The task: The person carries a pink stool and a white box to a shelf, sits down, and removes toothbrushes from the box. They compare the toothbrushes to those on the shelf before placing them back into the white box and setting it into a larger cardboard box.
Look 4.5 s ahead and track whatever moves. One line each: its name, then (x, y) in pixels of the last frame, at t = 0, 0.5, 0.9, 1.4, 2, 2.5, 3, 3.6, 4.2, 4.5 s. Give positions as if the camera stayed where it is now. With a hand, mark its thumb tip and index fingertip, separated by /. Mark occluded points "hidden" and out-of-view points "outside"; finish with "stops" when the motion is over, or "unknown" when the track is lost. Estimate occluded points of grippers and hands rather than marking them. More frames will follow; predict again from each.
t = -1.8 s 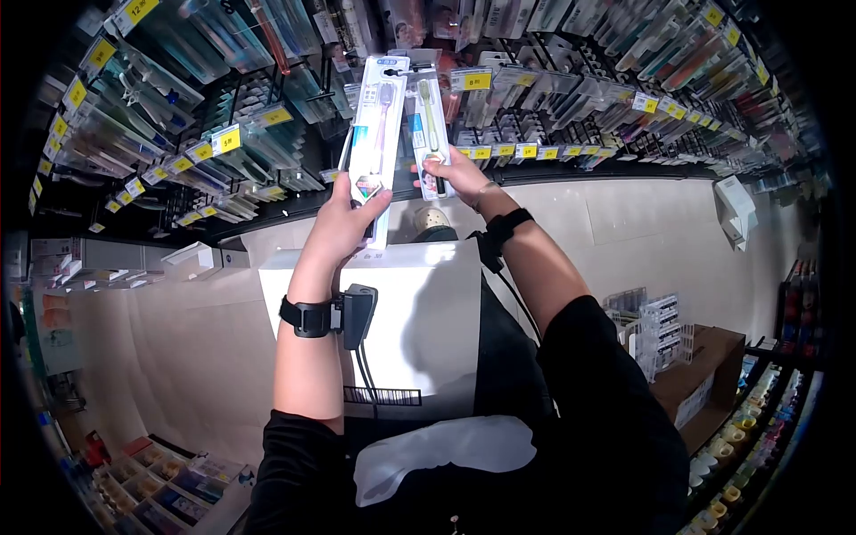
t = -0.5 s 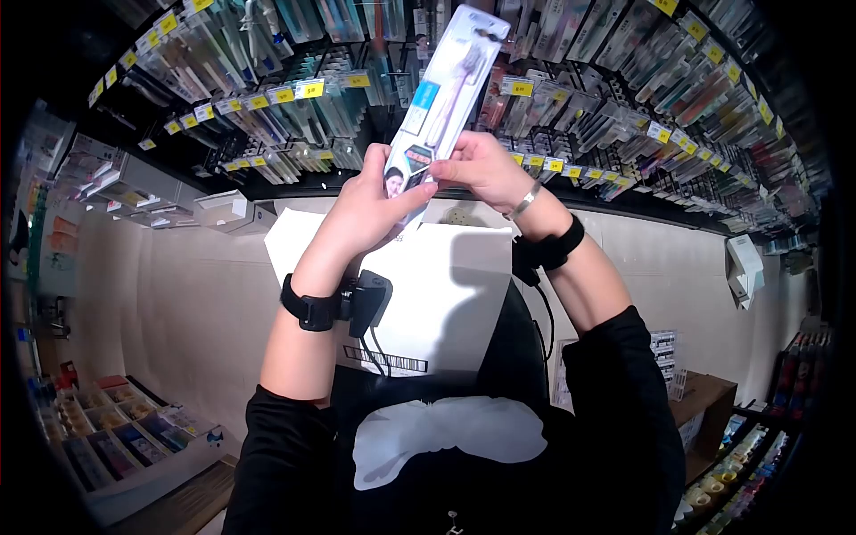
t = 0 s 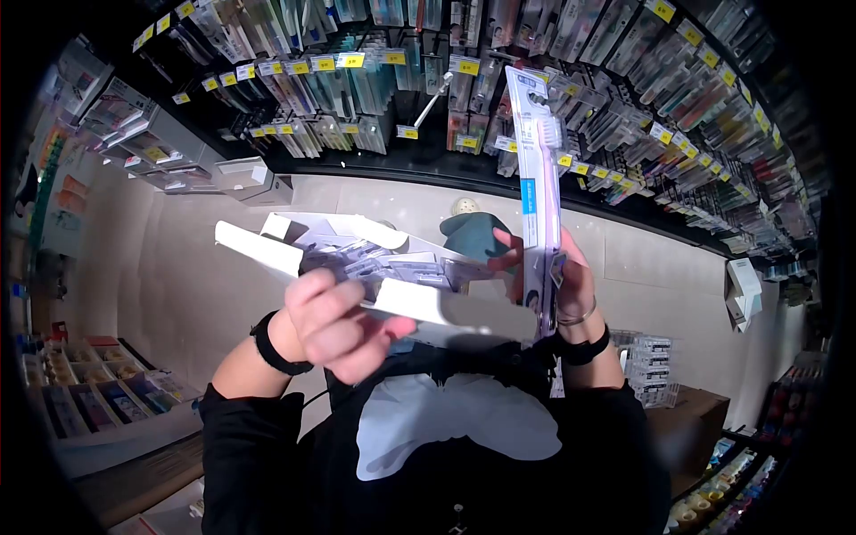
purple toothbrush pack: (539, 201) (517, 259) (506, 267) (519, 254) (514, 240) (496, 252) (390, 369) (610, 174) (562, 156) (568, 177)
white cardboard box: (388, 284) (410, 326) (389, 328) (381, 307) (393, 268) (384, 275) (365, 304) (388, 331) stops
bunch of toothbrush packs: (381, 265) (360, 322) (376, 333) (320, 287) (166, 131) (279, 79) (442, 105) (497, 172) (500, 212) (503, 219)
left hand: (410, 308)/(383, 334) (294, 315)/(289, 302) (332, 331)/(316, 308) (216, 269)/(199, 234) unknown
right hand: (572, 258)/(522, 217) (534, 373)/(475, 318) (535, 371)/(478, 308) (535, 356)/(481, 297) (538, 341)/(495, 280) (514, 340)/(481, 300) (490, 416)/(466, 385) (545, 215)/(569, 168) (517, 223)/(536, 176) (524, 230)/(546, 192)

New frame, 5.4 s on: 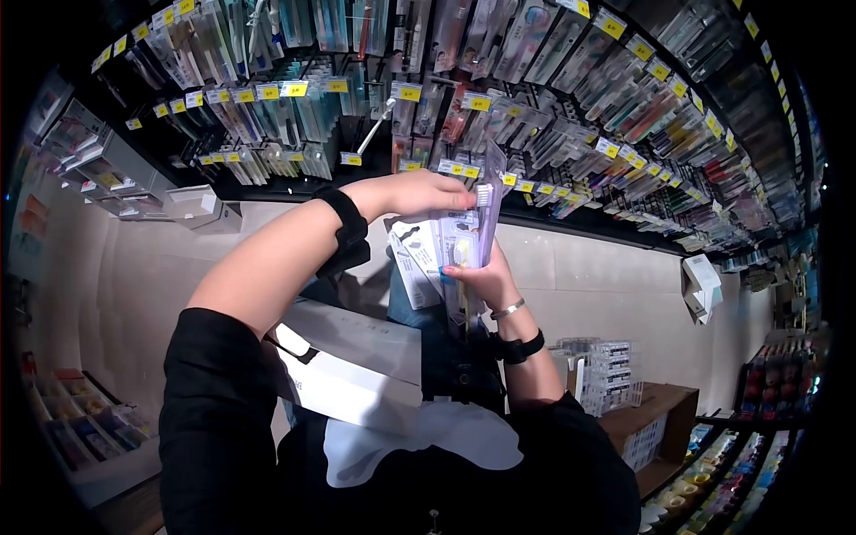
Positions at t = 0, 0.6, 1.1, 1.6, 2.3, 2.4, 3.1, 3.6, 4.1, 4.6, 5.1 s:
purple toothbrush pack: (488, 205) (480, 168) (435, 122) (432, 123) (432, 122) (432, 120) (432, 115) (431, 116) hidden hidden hidden
bunch of toothbrush packs: (439, 261) (433, 244) (425, 206) (426, 206) (425, 206) (426, 206) (425, 203) (425, 211) (429, 221) (438, 227) (435, 226)
pale toothbrush pack: hidden hidden (399, 259) (399, 259) (399, 259) (399, 259) (399, 259) (399, 259) (398, 285) (444, 308) (481, 165)
left hand: (466, 214)/(463, 203) (438, 211)/(441, 196) (429, 185)/(436, 176) (431, 182)/(434, 174) (429, 184)/(435, 175) (429, 184)/(435, 175) (430, 184)/(435, 176) (431, 186)/(434, 176) (432, 195)/(437, 185) stops
right hand: (445, 267)/(461, 232) (456, 229)/(455, 203) (434, 158)/(432, 158) (427, 154)/(422, 152) (426, 130)/(424, 131) (426, 128)/(425, 130) (419, 123)/(431, 136) (438, 147)/(442, 152) (412, 293)/(400, 256) (450, 325)/(447, 274) (476, 158)/(474, 154)

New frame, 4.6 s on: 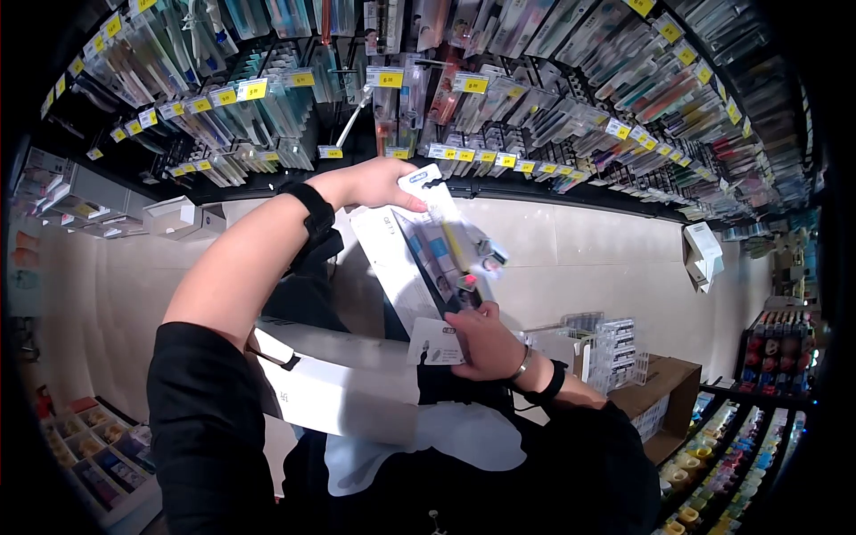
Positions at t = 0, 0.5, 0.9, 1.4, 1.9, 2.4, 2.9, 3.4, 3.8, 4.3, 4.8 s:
white cardboard box: (337, 381) (337, 381) (337, 381) (337, 381) (337, 381) (337, 381) (337, 381) (337, 381) (337, 381) (320, 372) (304, 365)
bunch of toothbrush packs: (435, 250) (431, 251) (420, 233) (417, 231) (415, 229) (419, 239) (451, 272) (412, 344) (406, 379) (397, 373) (506, 294)
pale toothbrush pack: (448, 344) (480, 161) (424, 125) (412, 110) (423, 106) hidden hidden hidden hidden hidden hidden
left hand: (424, 211)/(424, 196) (429, 216)/(432, 197) (420, 202)/(425, 185) (421, 199)/(423, 180) (421, 198)/(423, 179) (423, 210)/(424, 188) (442, 295)/(483, 243) (485, 263)/(498, 236) (442, 266)/(438, 201) (253, 462)/(246, 425) (231, 439)/(230, 446)
right hand: (455, 361)/(449, 308) (475, 155)/(471, 149) (425, 121)/(426, 115) (413, 101)/(416, 96) (414, 97)/(426, 103) (452, 164)/(439, 152) (457, 301)/(465, 265) (445, 375)/(438, 332) (452, 404)/(435, 379) (443, 397)/(421, 372) (494, 337)/(483, 279)

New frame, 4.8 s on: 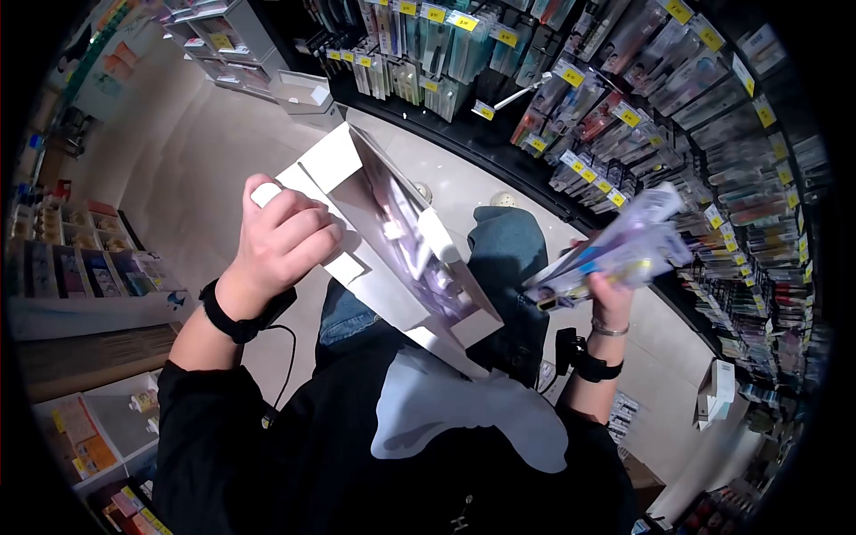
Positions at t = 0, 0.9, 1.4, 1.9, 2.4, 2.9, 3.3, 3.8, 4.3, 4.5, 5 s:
white cardboard box: (391, 247) (380, 232) (394, 243) (393, 255) (399, 257) (381, 255) (398, 256) (401, 233) (409, 234) (418, 239) (502, 257)
bunch of toothbrush packs: (615, 254) (463, 296) (456, 292) (416, 252) (453, 273) (423, 258) (442, 264) (424, 229) (431, 193) (454, 196) (582, 330)
left hand: (330, 231)/(331, 230) (365, 290)/(366, 291) (364, 283)/(363, 285) (327, 242)/(320, 244) (315, 223)/(303, 239) (297, 225)/(282, 244) (319, 250)/(309, 260) (317, 210)/(313, 214) (335, 180)/(325, 187) (358, 165)/(347, 168) (546, 222)/(546, 222)
right hand: (595, 282)/(600, 239) (420, 323)/(408, 272) (470, 300)/(449, 255) (442, 271)/(399, 227) (533, 324)/(510, 284) (512, 291)/(499, 264) (522, 340)/(515, 326) (573, 211)/(572, 194) (550, 162)/(560, 171) (559, 222)/(553, 226) (509, 440)/(543, 411)

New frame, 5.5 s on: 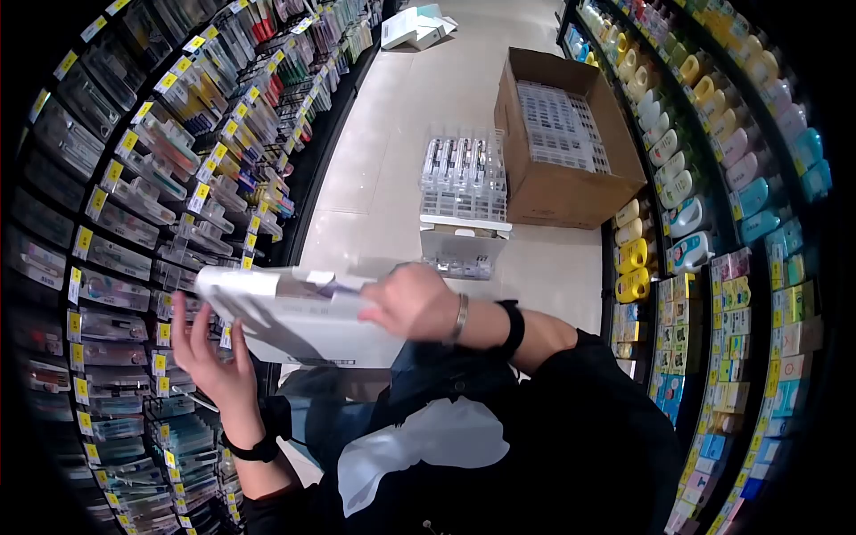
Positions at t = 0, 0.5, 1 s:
white cardboard box: (310, 317) (455, 105) (454, 181)
left hand: (224, 330)/(208, 318) (239, 361)/(228, 355) (257, 372)/(250, 369)
right hand: (366, 315)/(376, 300) (441, 110)/(454, 108) (462, 227)/(463, 229)

